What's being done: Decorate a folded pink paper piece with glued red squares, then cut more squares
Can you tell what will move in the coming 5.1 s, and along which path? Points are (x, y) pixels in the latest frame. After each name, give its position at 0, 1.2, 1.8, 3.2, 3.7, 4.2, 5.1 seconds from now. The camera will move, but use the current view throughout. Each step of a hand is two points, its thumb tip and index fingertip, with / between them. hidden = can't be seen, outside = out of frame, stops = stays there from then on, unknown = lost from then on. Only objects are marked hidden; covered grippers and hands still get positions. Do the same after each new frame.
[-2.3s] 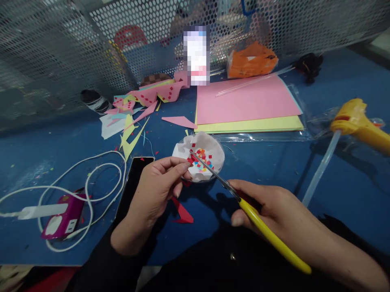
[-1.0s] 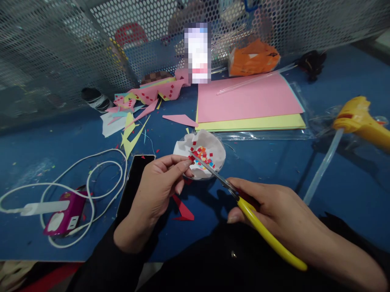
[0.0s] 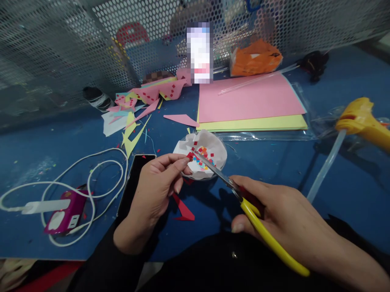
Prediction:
right hand: (220, 222)/(232, 200) (225, 210)/(225, 199) (221, 215)/(226, 192) (224, 209)/(226, 200) (225, 208)/(226, 202) (220, 221)/(225, 192) (219, 216)/(221, 196)

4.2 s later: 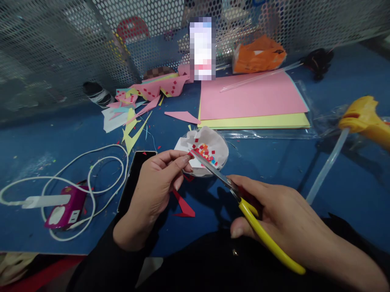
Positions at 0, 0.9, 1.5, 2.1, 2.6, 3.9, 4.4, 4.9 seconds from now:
right hand: (221, 216)/(226, 189) (220, 212)/(222, 193) (224, 209)/(223, 196) (223, 209)/(224, 198) (224, 207)/(229, 200) (221, 215)/(222, 190) (224, 209)/(221, 192) (224, 208)/(226, 198)

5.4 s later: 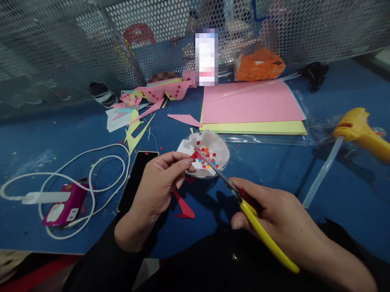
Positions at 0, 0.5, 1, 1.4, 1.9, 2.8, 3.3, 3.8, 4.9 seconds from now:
yellow-handled scissors: (241, 201) (239, 206) (239, 204) (239, 203) (240, 203) (249, 197) (247, 198) (247, 199) (252, 191)
small red paper strip: (193, 157) (191, 160) (194, 161) (195, 159) (196, 160) (171, 146) (173, 148) (186, 160) (226, 206)
left hand: (195, 159)/(193, 161) (194, 159)/(193, 162) (197, 159)/(195, 161) (195, 158)/(196, 161) (198, 161)/(196, 161) (174, 148)/(173, 147) (173, 146)/(175, 149) (187, 158)/(184, 162) (227, 204)/(223, 188)
right hand: (223, 211)/(228, 201) (218, 222)/(223, 192) (222, 214)/(223, 200) (224, 211)/(226, 207) (225, 210)/(228, 208) (231, 214)/(226, 186) (231, 214)/(225, 185) (228, 209)/(224, 189) (229, 206)/(224, 180)

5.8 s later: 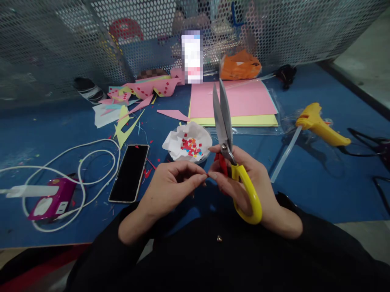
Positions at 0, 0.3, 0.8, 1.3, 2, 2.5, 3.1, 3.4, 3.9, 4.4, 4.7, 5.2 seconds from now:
yellow-handled scissors: (232, 162) (229, 163) (219, 186) (210, 198) (211, 196) (217, 193) (210, 198) (210, 198) (209, 198) (209, 197) (219, 186) (237, 169)
small red paper strip: (207, 174) (206, 176) (175, 165) (164, 164) (166, 164) (166, 162) (166, 164) (166, 164) (167, 164) (167, 166) (168, 164) (177, 143)
left hand: (208, 175)/(207, 179) (208, 176)/(206, 181) (176, 164)/(175, 166) (164, 165)/(163, 166) (165, 164)/(166, 166) (166, 160)/(166, 163) (164, 164)/(164, 165) (165, 164)/(166, 165) (165, 165)/(166, 167) (166, 164)/(168, 167) (168, 161)/(168, 164) (179, 141)/(180, 145)
right hand: (204, 177)/(212, 153) (203, 178)/(209, 154) (200, 205)/(201, 175) (194, 210)/(195, 188) (196, 208)/(202, 202) (199, 204)/(201, 199) (194, 214)/(197, 180) (194, 210)/(197, 182) (196, 207)/(197, 182) (196, 205)/(197, 190) (203, 195)/(195, 184) (228, 179)/(210, 164)

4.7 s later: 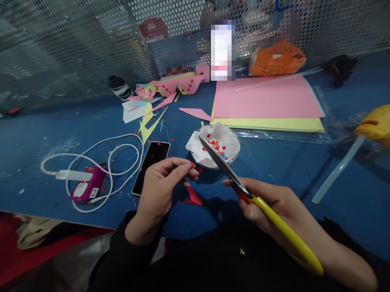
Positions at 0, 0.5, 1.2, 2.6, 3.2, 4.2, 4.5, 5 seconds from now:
yellow-handled scissors: (251, 198) (281, 184) (269, 187) (242, 193) (237, 192) (252, 183) (223, 201) (252, 194)
small red paper strip: (193, 165) (203, 144) hidden hidden hidden hidden hidden hidden
long pointed red paper scrap: (193, 195) (193, 195) (193, 195) (200, 193) (189, 198) (205, 190) (197, 190) (184, 189)
left hand: (192, 162)/(192, 165) (205, 141)/(205, 146) (169, 138)/(172, 141) (207, 206)/(207, 212) (205, 199)/(202, 205) (197, 194)/(195, 201) (204, 197)/(203, 209) (197, 192)/(195, 203)
right hand: (233, 206)/(220, 191) (271, 195)/(242, 171) (251, 197)/(236, 175) (213, 222)/(217, 183) (212, 214)/(213, 178) (222, 199)/(223, 169) (223, 201)/(209, 180) (219, 204)/(223, 176)

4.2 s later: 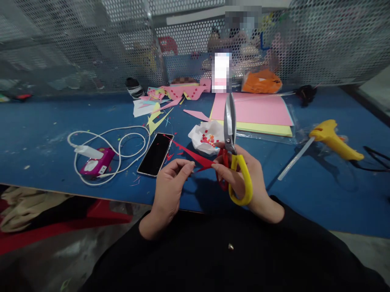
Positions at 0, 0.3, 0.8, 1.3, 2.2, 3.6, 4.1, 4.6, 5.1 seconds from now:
yellow-handled scissors: (233, 155) (213, 170) (232, 161) (223, 159) (231, 176) (230, 178) stops
long pointed red paper scrap: (200, 160) (195, 160) (185, 161) (196, 162) (187, 145) stops
left hand: (194, 163)/(192, 170) (199, 166)/(198, 177) (194, 163)/(191, 173) (205, 170)/(200, 176) (195, 149)/(194, 155) (196, 151)/(195, 156) (194, 149)/(193, 156) (193, 151)/(191, 156) (194, 153)/(192, 157)
right hand: (212, 166)/(214, 147) (213, 171)/(204, 153) (210, 169)/(214, 151) (200, 170)/(208, 154) (226, 185)/(218, 186) (218, 186)/(216, 188) (216, 185)/(216, 189) (221, 191)/(219, 189) (219, 190)/(213, 187)

